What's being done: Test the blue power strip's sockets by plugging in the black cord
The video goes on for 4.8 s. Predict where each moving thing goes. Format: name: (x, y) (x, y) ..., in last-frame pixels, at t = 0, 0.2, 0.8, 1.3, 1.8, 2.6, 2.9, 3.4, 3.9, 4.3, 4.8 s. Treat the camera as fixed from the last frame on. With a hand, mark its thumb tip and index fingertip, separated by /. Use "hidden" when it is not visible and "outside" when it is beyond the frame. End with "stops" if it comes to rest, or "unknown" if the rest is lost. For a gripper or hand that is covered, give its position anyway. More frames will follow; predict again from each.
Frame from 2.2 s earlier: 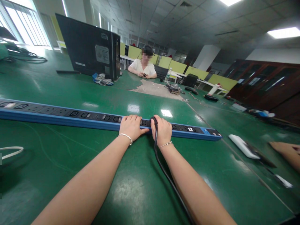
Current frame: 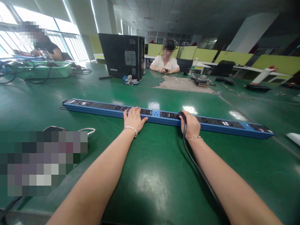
black power cord with plug: (193, 160) (192, 158) (184, 153) (173, 153) (164, 159) (164, 167) (163, 168) (136, 166) stops
left hand: (147, 117)/(141, 109) (147, 117)/(141, 109) (147, 117)/(141, 109) (147, 117)/(141, 109) (146, 117)/(141, 109) (159, 110)/(157, 110) (159, 111)/(157, 111) (139, 100)/(133, 98) (133, 105)/(129, 105) (134, 107)/(130, 106) (135, 108)/(131, 106)
right hand: (181, 116)/(181, 111) (181, 117)/(181, 112) (166, 111)/(167, 107) (156, 109)/(157, 106) (156, 115)/(156, 110) (166, 126)/(166, 114) (166, 126)/(166, 114) (166, 126)/(166, 114) (166, 126)/(166, 114) (166, 126)/(165, 114) (170, 124)/(170, 114)

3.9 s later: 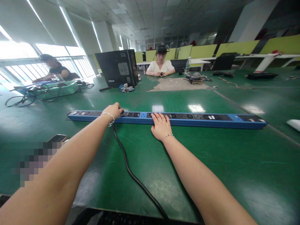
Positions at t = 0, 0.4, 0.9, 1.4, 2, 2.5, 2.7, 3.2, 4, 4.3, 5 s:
black power cord with plug: (127, 162) (126, 162) (126, 163) (130, 158) (135, 162) (138, 164) (138, 163) (144, 152) (156, 159) (161, 161) (161, 160)
left hand: (122, 110)/(119, 110) (123, 111)/(121, 111) (124, 112)/(122, 111) (133, 105)/(130, 105) (143, 111)/(141, 110) (144, 112)/(142, 111) (144, 112)/(142, 111) (153, 100)/(149, 100) (165, 110)/(162, 109) (168, 112)/(164, 110) (167, 113)/(165, 111)
right hand: (153, 125)/(152, 114) (153, 125)/(152, 115) (156, 123)/(156, 114) (156, 122)/(156, 114) (156, 122)/(155, 114) (161, 121)/(162, 112) (171, 123)/(173, 113) stops

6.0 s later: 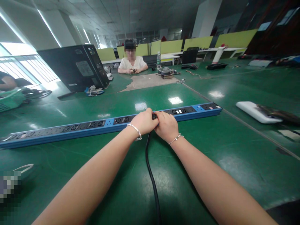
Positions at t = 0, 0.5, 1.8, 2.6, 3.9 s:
black power cord with plug: (149, 166) (194, 160) (194, 156) (213, 158) (217, 155)
left hand: (156, 118)/(153, 116) (146, 124)/(145, 121) (136, 123)/(131, 116) stops
right hand: (154, 121)/(153, 116) (175, 109)/(174, 106) (189, 102)/(188, 97) (196, 106)/(195, 103) (213, 102)/(211, 99)

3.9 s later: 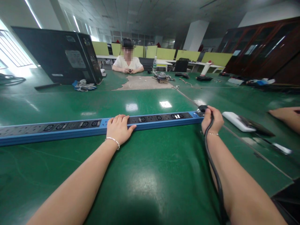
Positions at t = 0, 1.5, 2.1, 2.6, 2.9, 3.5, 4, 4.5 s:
black power cord with plug: (210, 159) (212, 163) (210, 159) (204, 162) (204, 161) (204, 161) (205, 163) (201, 163)
right hand: (208, 110)/(206, 107) (197, 114)/(195, 111) (207, 110)/(206, 106) (193, 113)/(191, 110) (192, 114)/(191, 109) (193, 113)/(191, 110) (193, 114)/(192, 110) (190, 116)/(189, 111)

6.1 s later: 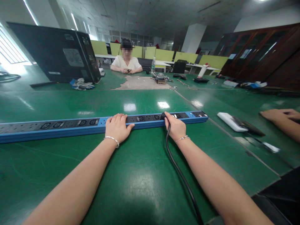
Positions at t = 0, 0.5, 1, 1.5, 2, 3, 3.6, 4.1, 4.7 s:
black power cord with plug: (174, 162) (157, 163) (149, 162) (144, 161) (141, 162) (138, 165) (140, 169) (142, 168) (131, 162)
left hand: (133, 124)/(128, 116) (133, 124)/(128, 116) (133, 124)/(128, 117) (130, 122)/(128, 117) (130, 121)/(128, 117) (131, 121)/(134, 114) (134, 116)/(133, 116) (135, 115)/(133, 114) (122, 97)/(118, 96)
right hand: (166, 119)/(164, 113) (147, 120)/(145, 115) (135, 118)/(133, 113) (130, 115)/(130, 113) (131, 118)/(131, 112) (140, 126)/(136, 117) (140, 125)/(135, 117) (137, 126)/(136, 117) (137, 128)/(136, 116)

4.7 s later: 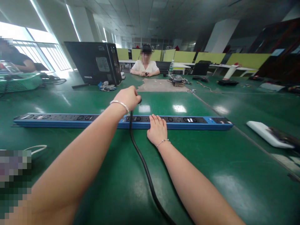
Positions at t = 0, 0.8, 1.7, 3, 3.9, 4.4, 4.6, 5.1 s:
black power cord with plug: (142, 158) (121, 165) (107, 162) (94, 172) (103, 162) (109, 164) (110, 164) (112, 168)
left hand: (139, 97)/(136, 97) (123, 116)/(121, 114) (107, 97)/(100, 97) (97, 114)/(95, 114) (117, 109)/(113, 109) (123, 112)/(119, 112) (122, 113)/(118, 113) (124, 115)/(121, 114)

